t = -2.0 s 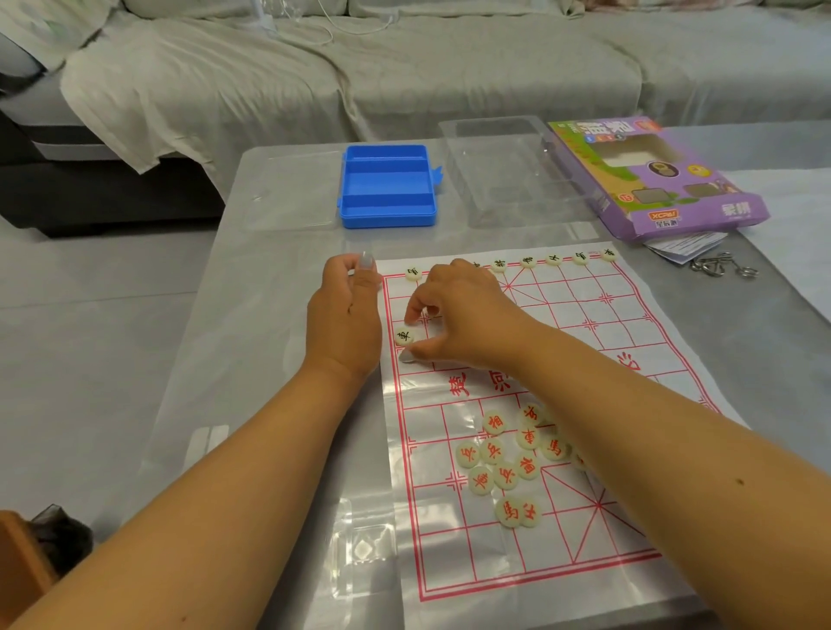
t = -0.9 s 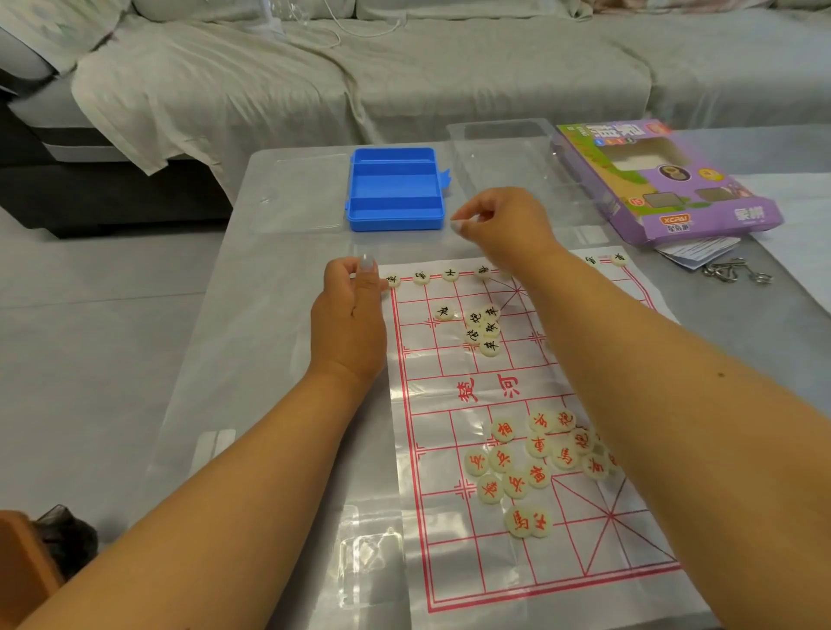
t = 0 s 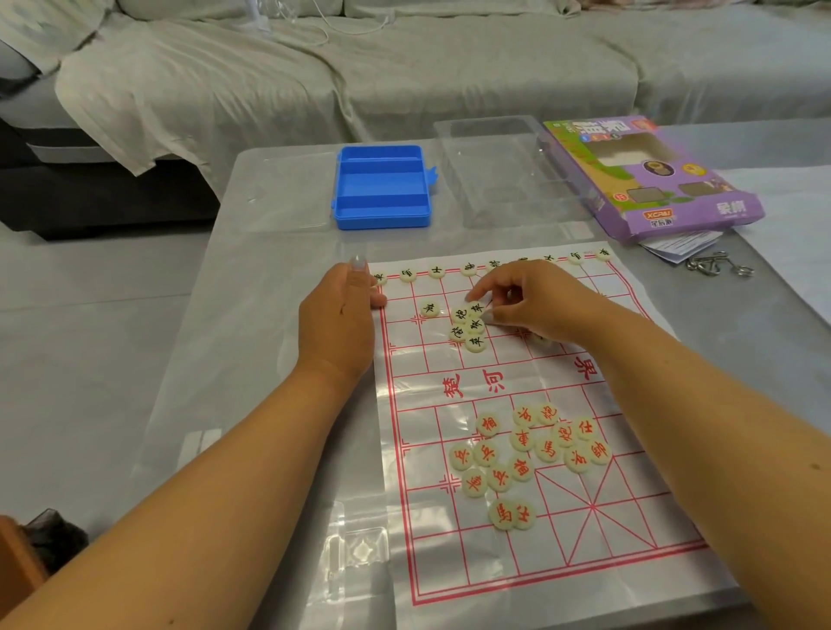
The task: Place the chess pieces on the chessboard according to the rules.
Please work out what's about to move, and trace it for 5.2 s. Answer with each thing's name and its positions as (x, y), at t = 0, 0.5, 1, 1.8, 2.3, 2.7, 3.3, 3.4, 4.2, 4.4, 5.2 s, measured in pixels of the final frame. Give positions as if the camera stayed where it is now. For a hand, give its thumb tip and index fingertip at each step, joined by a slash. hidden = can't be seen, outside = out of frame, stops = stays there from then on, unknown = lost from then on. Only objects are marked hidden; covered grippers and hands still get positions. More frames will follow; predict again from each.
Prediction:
black soldier chess piece: (475, 309) (616, 273) (643, 312) stops
black soldier chess piece: (541, 336) (541, 336) (541, 336) (543, 335) (626, 305) (582, 321) stops
black soldier chess piece: (475, 326) (475, 326) (475, 326) (475, 326) (475, 326) (475, 326) (475, 326) (475, 326) (475, 326) (470, 326) (454, 339)
right hand: (479, 315)/(465, 296) (611, 279)/(610, 266) (632, 316)/(636, 305) (538, 336)/(543, 311) (616, 310)/(615, 293) (572, 325)/(570, 302) (458, 346)/(470, 325) (475, 337)/(483, 322) (470, 323)/(476, 299) (451, 328)/(460, 306) (417, 295)/(436, 286)

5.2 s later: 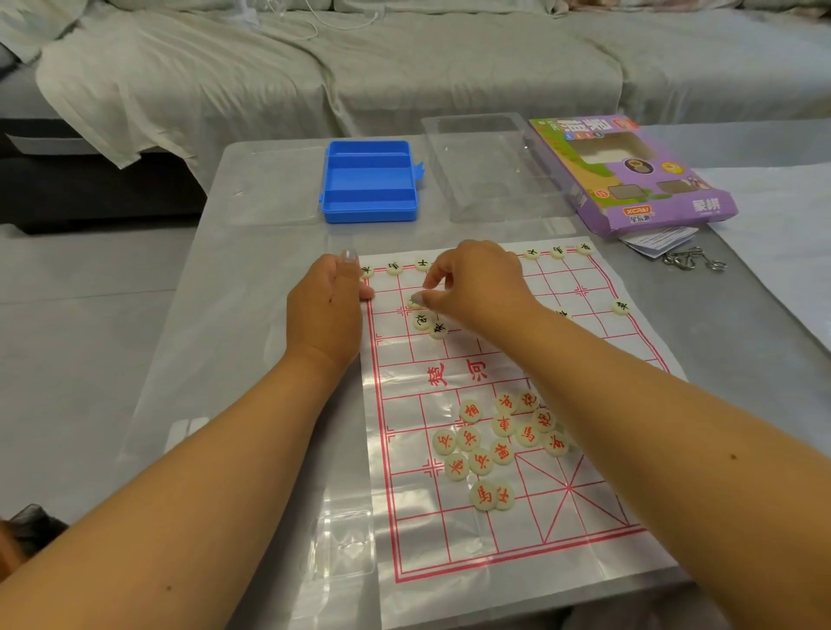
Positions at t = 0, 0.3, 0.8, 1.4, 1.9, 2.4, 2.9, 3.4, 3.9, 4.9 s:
black soldier chess piece: (417, 300) (409, 306) (394, 300) (374, 336) stops
black cannon chess piece: (441, 305) (441, 305) (441, 305) (438, 305) (436, 304) (590, 283) (580, 290) stops
black cannon chess piece: (423, 320) (423, 320) (423, 320) (423, 320) (423, 320) (423, 320) (423, 320) (421, 323) (403, 310) (404, 312)
left hand: (343, 247)/(359, 270) (331, 244)/(354, 264) (331, 242)/(353, 262) (325, 242)/(351, 263) (332, 242)/(351, 266) stops
right hand: (403, 287)/(422, 279) (390, 296)/(413, 278) (377, 305)/(378, 280) (373, 313)/(371, 285) (430, 311)/(424, 290) (579, 288)/(589, 279) (562, 278)/(570, 259) (398, 319)/(414, 296) (385, 311)/(396, 286) (432, 324)/(438, 296)

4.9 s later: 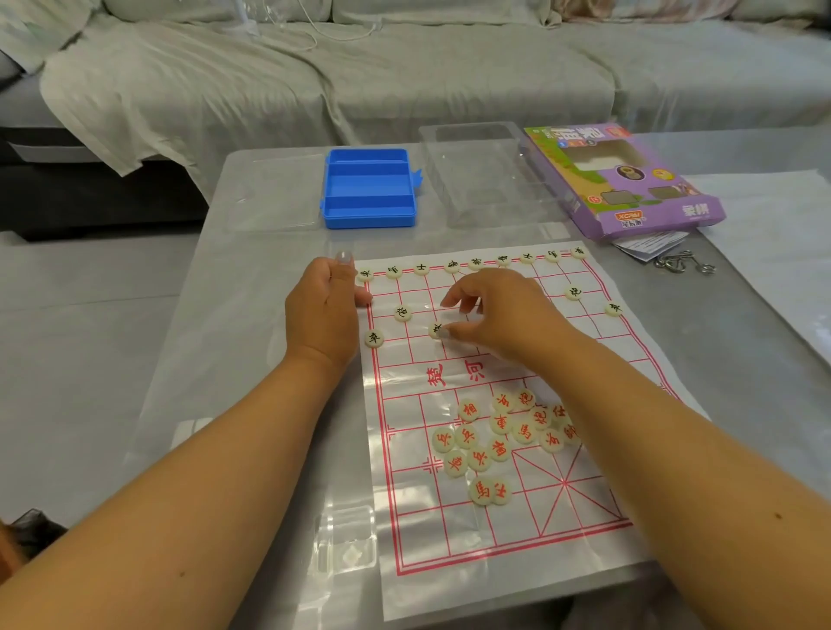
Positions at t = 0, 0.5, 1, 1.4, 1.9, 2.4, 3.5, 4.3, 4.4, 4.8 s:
red general chess piece: (570, 433) (570, 433) (570, 433) (571, 432) (595, 525) (588, 529) stops
red advisor chess piece: (560, 412) (560, 412) (560, 412) (560, 412) (560, 412) (560, 412) (627, 519) hidden hidden hidden
red horse chess piece: (480, 491) (480, 491) (480, 491) (480, 490) (484, 483) (484, 483) (478, 499) (455, 504) stops
left hand: (339, 250)/(355, 274) (387, 275)/(386, 278) (486, 509)/(480, 475) (520, 514)/(500, 471) (504, 505)/(498, 464) (509, 506)/(496, 464) (502, 522)/(483, 482) (468, 520)/(467, 478) stops
right hand: (431, 326)/(437, 299) (521, 341)/(525, 328) (605, 445)/(598, 416) (567, 442)/(572, 415) (578, 531)/(578, 505) (579, 535)/(574, 498) (626, 521)/(597, 486) (568, 500)/(558, 462) (532, 497)/(527, 460) (486, 505)/(483, 465)

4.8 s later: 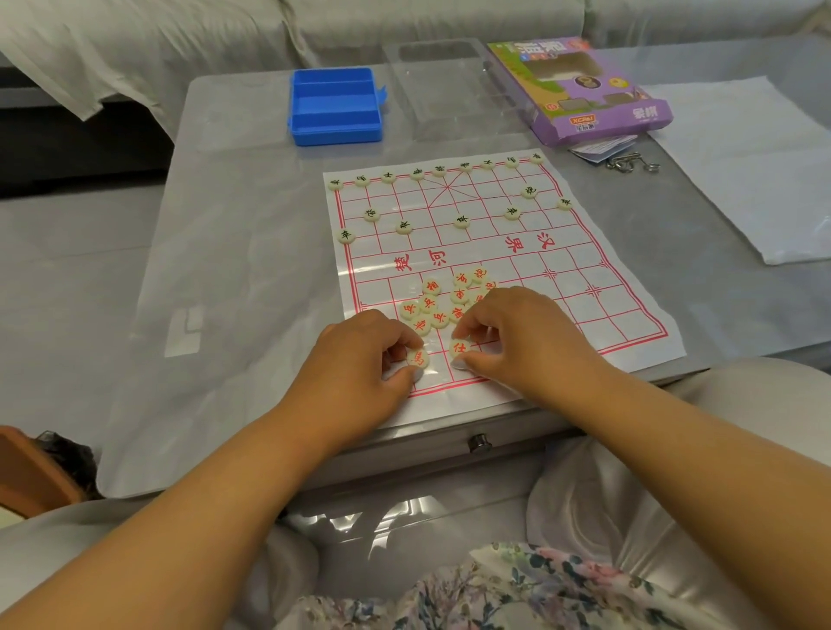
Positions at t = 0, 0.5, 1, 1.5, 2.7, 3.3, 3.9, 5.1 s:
red advisor chess piece: (461, 348) (461, 354) (498, 356) (490, 373) stops
red elephant chess piece: (457, 313) (457, 313) (457, 313) (457, 313) (488, 298) (588, 349) stops
left hand: (426, 363)/(426, 336) (427, 362)/(426, 338) (429, 362)/(425, 338) (429, 361)/(424, 339) (419, 360)/(417, 340) (422, 361)/(417, 343) (425, 366)/(416, 345) (418, 364)/(408, 346)
right hand: (445, 353)/(443, 327) (453, 360)/(442, 332) (491, 364)/(480, 338) (480, 373)/(468, 341) (476, 303)/(470, 284) (584, 359)/(572, 343) (503, 309)/(496, 287) (457, 286)/(438, 272)

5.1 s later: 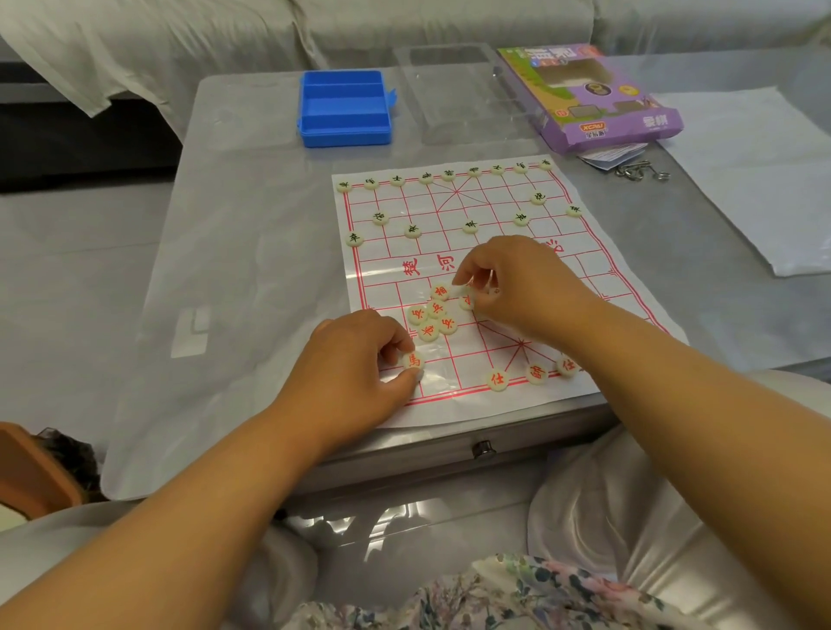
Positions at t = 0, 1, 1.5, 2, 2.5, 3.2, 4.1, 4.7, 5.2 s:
red elephant chess piece: (440, 292) (463, 385) stops
red horse chess piece: (488, 307) (488, 307) (488, 307) (488, 307) (483, 309) (617, 313) (633, 346) (638, 351) hidden
right hand: (467, 292)/(447, 278) (453, 384)/(433, 357) (456, 377)/(442, 348) (527, 296)/(526, 287) (475, 308)/(479, 284) (610, 322)/(608, 302) (624, 352)/(620, 332) (632, 361)/(626, 335) (583, 320)/(585, 302)

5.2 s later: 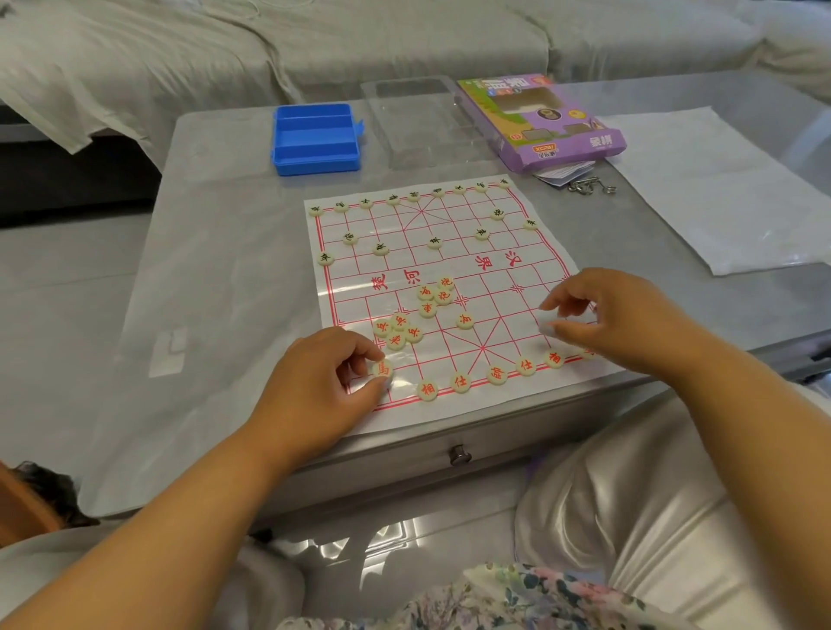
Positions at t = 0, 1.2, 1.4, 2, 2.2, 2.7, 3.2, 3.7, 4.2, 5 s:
red horse chess piece: (382, 369) (392, 400) stops
red chariot chess piece: (427, 308) (427, 308) (427, 308) (427, 308) (427, 308) (433, 308) (580, 303) (624, 347) (621, 347) hidden
red chariot chess piece: (396, 340) (396, 340) (396, 340) (399, 343) (396, 343) (387, 341) (390, 350) (380, 352) (362, 375) (356, 411)
left hand: (391, 377)/(382, 359) (383, 359)/(375, 344) (377, 344)/(370, 328) (417, 342)/(402, 323) (415, 342)/(399, 323) (405, 339)/(391, 322) (404, 354)/(392, 333) (395, 357)/(385, 337) (372, 382)/(366, 360) (366, 429)/(361, 391)
right hand: (535, 323)/(538, 307) (464, 315)/(466, 308) (425, 329)/(424, 318) (454, 299)/(447, 285) (431, 306)/(438, 290) (422, 305)/(431, 290) (569, 304)/(570, 294) (615, 350)/(614, 335) (603, 317)/(608, 295) (557, 306)/(561, 286)

